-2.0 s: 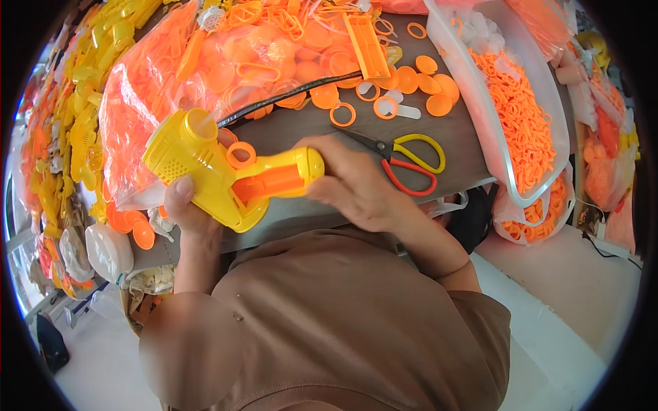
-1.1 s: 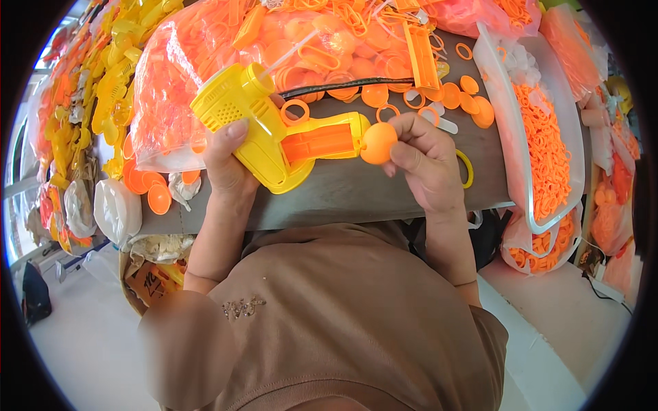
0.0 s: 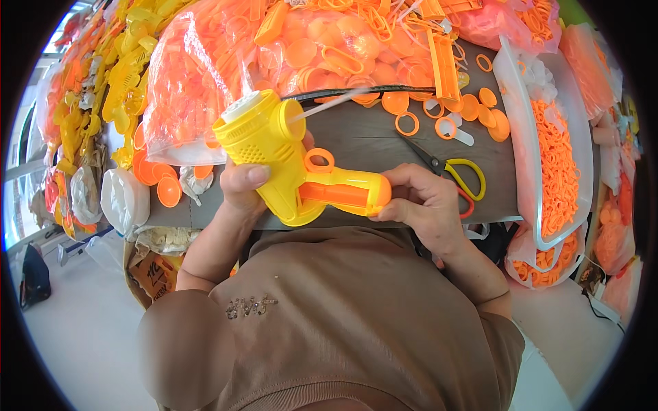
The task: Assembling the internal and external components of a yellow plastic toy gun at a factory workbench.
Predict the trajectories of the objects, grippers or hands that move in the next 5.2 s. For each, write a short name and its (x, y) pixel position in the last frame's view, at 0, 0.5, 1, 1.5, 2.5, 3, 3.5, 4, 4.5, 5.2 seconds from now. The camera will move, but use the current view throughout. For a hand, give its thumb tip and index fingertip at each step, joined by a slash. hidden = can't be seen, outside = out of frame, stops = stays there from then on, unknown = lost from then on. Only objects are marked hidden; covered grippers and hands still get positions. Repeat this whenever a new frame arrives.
yellow toy gun: (283, 170) (292, 173) (309, 178) (317, 177) (335, 179) (332, 194) (341, 204) (331, 190) (310, 181) (330, 200)
small orange domed cap: (385, 192) (380, 203) (392, 205) (403, 214) hidden hidden hidden (395, 228) (385, 216) hidden
small orange collar ring: (407, 123) (407, 123) (421, 123) (431, 128) (372, 152) (375, 183) (380, 210) (363, 168) (334, 146) (358, 183)
left hand: (260, 178)/(289, 111) (266, 161)/(287, 112) (295, 162)/(309, 119) (304, 157)/(324, 118) (346, 180)/(336, 126) (348, 222)/(332, 145) (345, 243)/(353, 163) (334, 199)/(340, 143) (307, 172)/(320, 128) (342, 212)/(344, 137)
right hand: (380, 210)/(375, 181) (404, 162)/(401, 141) (419, 131)/(429, 129) (435, 145)/(438, 138) (373, 170)/(377, 120) (375, 194)/(385, 165) (370, 228)/(386, 214) (452, 108)/(455, 102) (388, 88)/(390, 75) (362, 122)/(364, 100)

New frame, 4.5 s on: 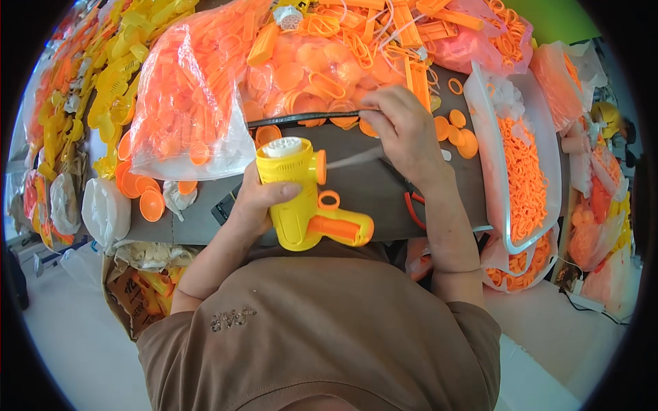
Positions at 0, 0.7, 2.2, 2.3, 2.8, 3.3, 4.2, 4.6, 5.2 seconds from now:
yellow toy gun: (296, 198) (315, 217) (322, 218) (322, 216) (324, 214) (324, 214) (299, 201) (299, 191) (297, 197)
small orange domed cap: (369, 229) hidden (379, 250) (379, 250) (380, 251) (380, 251) (343, 229) (338, 222) (328, 231)
small orange collar ring: (321, 166) (347, 199) (346, 195) (347, 194) (346, 190) (345, 190) (311, 162) (313, 153) (306, 161)
thin orange ring: (455, 86) (455, 86) (455, 86) (456, 91) (461, 118) hidden hidden hidden hidden
left hand: (296, 190)/(306, 149) (328, 227)/(329, 158) (323, 220)/(330, 177) (323, 220)/(330, 176) (322, 211)/(333, 172) (321, 211)/(331, 171) (287, 174)/(304, 150) (290, 161)/(306, 147) (296, 164)/(299, 151)
right hand: (370, 114)/(373, 102) (347, 145)/(349, 124) (433, 106)/(441, 85) (425, 93)/(429, 74) (428, 134)/(424, 115) (428, 101)/(431, 84) (448, 191)/(457, 175) (534, 248)/(537, 252) (537, 241)/(545, 257)

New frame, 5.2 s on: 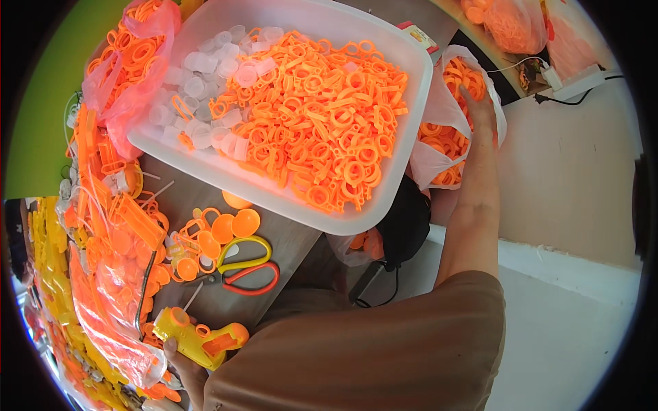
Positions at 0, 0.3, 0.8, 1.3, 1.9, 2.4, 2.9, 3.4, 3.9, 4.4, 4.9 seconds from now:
small orange domed cap: (240, 333) (241, 334) (240, 335) (242, 337) (250, 333) (247, 327) (250, 324) (252, 327) (249, 336) (255, 331) (245, 330)
small orange collar ring: (179, 316) (180, 319) (178, 320) (179, 321) (187, 320) (187, 315) (187, 311) (190, 310) (190, 316) (192, 312) (182, 312)
bunch of large orange rings: hidden hidden hidden hidden hidden hidden (481, 111) (477, 95) (148, 168) (160, 186) (160, 186)
left hand: (168, 338)/(173, 312) (170, 341)/(173, 314) (170, 342)/(172, 315) (171, 344)/(172, 315) (179, 345)/(174, 314) (180, 341)/(174, 309) (182, 337)/(175, 305) (185, 338)/(178, 303) (186, 343)/(180, 307) (184, 342)/(179, 304) (170, 335)/(176, 309)
right hand: (457, 87)/(485, 86) (441, 82)/(476, 77) (446, 83)/(468, 76) (454, 88)/(475, 84) (465, 94)/(482, 83) (471, 93)/(481, 78) (480, 100)/(481, 81) (489, 104)/(476, 73) (142, 162)/(132, 143) (135, 168)/(121, 157) (484, 99)/(489, 90)

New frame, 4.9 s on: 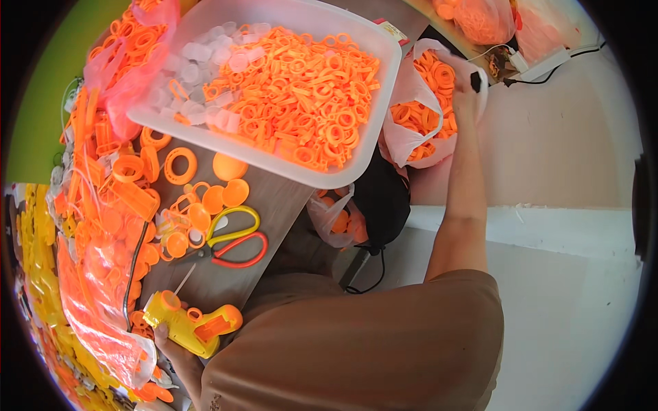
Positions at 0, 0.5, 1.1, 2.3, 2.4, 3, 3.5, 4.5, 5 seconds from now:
small orange domed cap: (234, 315) (228, 319) (228, 320) (229, 314) (229, 314) (234, 311) (239, 310) (242, 302) (240, 300)
small orange collar ring: (170, 300) (165, 304) (165, 304) (165, 301) (165, 302) (170, 296) (177, 296) (173, 286) (165, 288)
bunch of large orange rings: hidden hidden hidden hidden hidden (451, 52) (128, 107) hidden hidden
left hand: (158, 323)/(164, 298) (155, 326)/(161, 303) (154, 327)/(161, 303) (157, 326)/(161, 300) (157, 326)/(161, 300) (162, 325)/(160, 295) (173, 323)/(164, 288) (168, 310)/(168, 285) (159, 317)/(159, 288)
right hand: (452, 84)/(457, 77) (403, 121)/(416, 99) (415, 114)/(414, 102) (425, 106)/(431, 103) (425, 105)/(430, 101) (436, 57)/(449, 48) (99, 111)/(95, 80) (153, 165)/(150, 146) (125, 147)/(134, 141)

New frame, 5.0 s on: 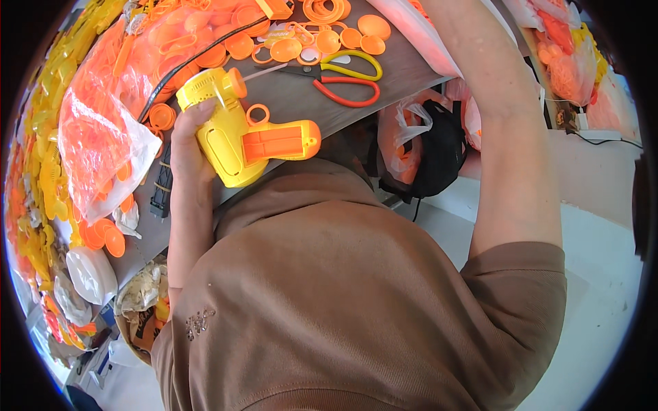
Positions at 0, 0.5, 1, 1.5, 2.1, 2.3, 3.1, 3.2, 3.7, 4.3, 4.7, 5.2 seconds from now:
yellow toy gun: (232, 133) (223, 148) (173, 152) (226, 137) (230, 147) (236, 154) (242, 163) (243, 165) (233, 128) (221, 130) (226, 114) (267, 97)
small orange domed cap: (314, 139) (323, 195) (257, 207) (277, 154) hidden hidden hidden hidden (303, 160) (279, 170) (268, 175) (256, 181)
small orange collar ring: (236, 83) (246, 102) (173, 102) (253, 97) (259, 109) (267, 120) (265, 124) (266, 126) (265, 92) (271, 139) (268, 124) (310, 101)
large orange muzzle ring: hidden (238, 43) (196, 67) (200, 86) (210, 95) (221, 105) (232, 119) (234, 122) (221, 64) (288, 77) (288, 67) (323, 54)
left hand: (206, 106)/(222, 86) (193, 153)/(228, 70) (123, 142)/(185, 86) (238, 128)/(238, 88) (236, 137)/(246, 94) (243, 148)/(254, 103) (249, 154)/(240, 104) (250, 156)/(242, 106) (239, 103)/(245, 68) (195, 143)/(191, 114) (189, 114)/(191, 94) (64, 122)/(63, 115)
right hand: outside (245, 26)/(231, 21) (228, 95)/(162, 67) (193, 92)/(186, 72) (216, 102)/(199, 99) (227, 113)/(209, 108) (248, 142)/(237, 104) (250, 143)/(241, 107) (209, 67)/(207, 67) (288, 75)/(271, 59) (290, 64)/(275, 55) (325, 41)/(296, 43)

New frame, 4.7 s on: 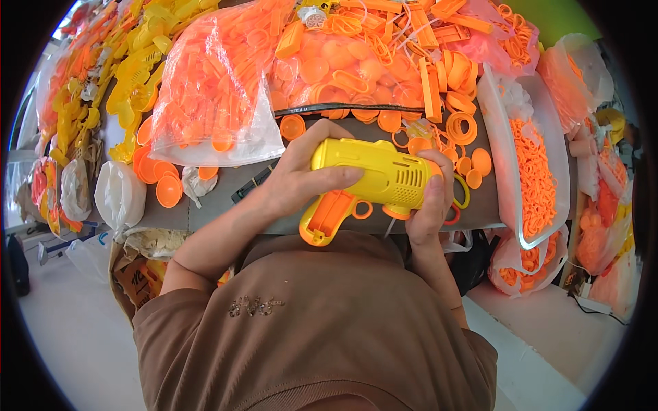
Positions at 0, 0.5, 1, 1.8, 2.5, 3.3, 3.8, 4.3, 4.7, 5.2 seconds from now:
yellow toy gun: (368, 180) (390, 175) (361, 185) (353, 181) (347, 193) (352, 204) (389, 163) (371, 165) (376, 154) (360, 183)
small orange domed cap: (359, 238) (342, 232) hidden hidden hidden hidden (346, 222) (333, 225) (312, 217) hidden
small orange collar ring: (396, 213) (419, 202) (394, 209) (389, 205) (389, 203) (385, 224) (421, 191) (408, 188) (406, 192) (387, 218)
large orange muzzle ring: (434, 184) (449, 174) (421, 177) (417, 169) (397, 162) (398, 188) (454, 150) (435, 145) (453, 156) (433, 182)
long orange top cover: hidden hidden hidden (229, 164) (322, 167) (346, 179) (391, 130) (367, 130) (383, 113) (363, 147)
large round orange cap: hidden hidden hidden hidden hidden hidden (157, 198) (165, 189) (265, 145) (289, 165)
left hand: (353, 168)/(350, 141) (212, 53)/(214, 44) (231, 129)/(226, 124) (210, 170)/(207, 170) (303, 193)/(322, 159) (357, 229)/(346, 168) (242, 169)/(216, 133) (154, 186)/(150, 191) (253, 147)/(245, 138) (303, 163)/(324, 137)
right hand: (432, 177)/(421, 155) (457, 167)/(434, 150) (429, 169)/(409, 152) (419, 168)/(404, 141) (402, 156)/(380, 139) (392, 185)/(387, 162) (454, 154)/(434, 128) (444, 142)/(422, 120) (465, 156)/(441, 123) (436, 189)/(424, 155)

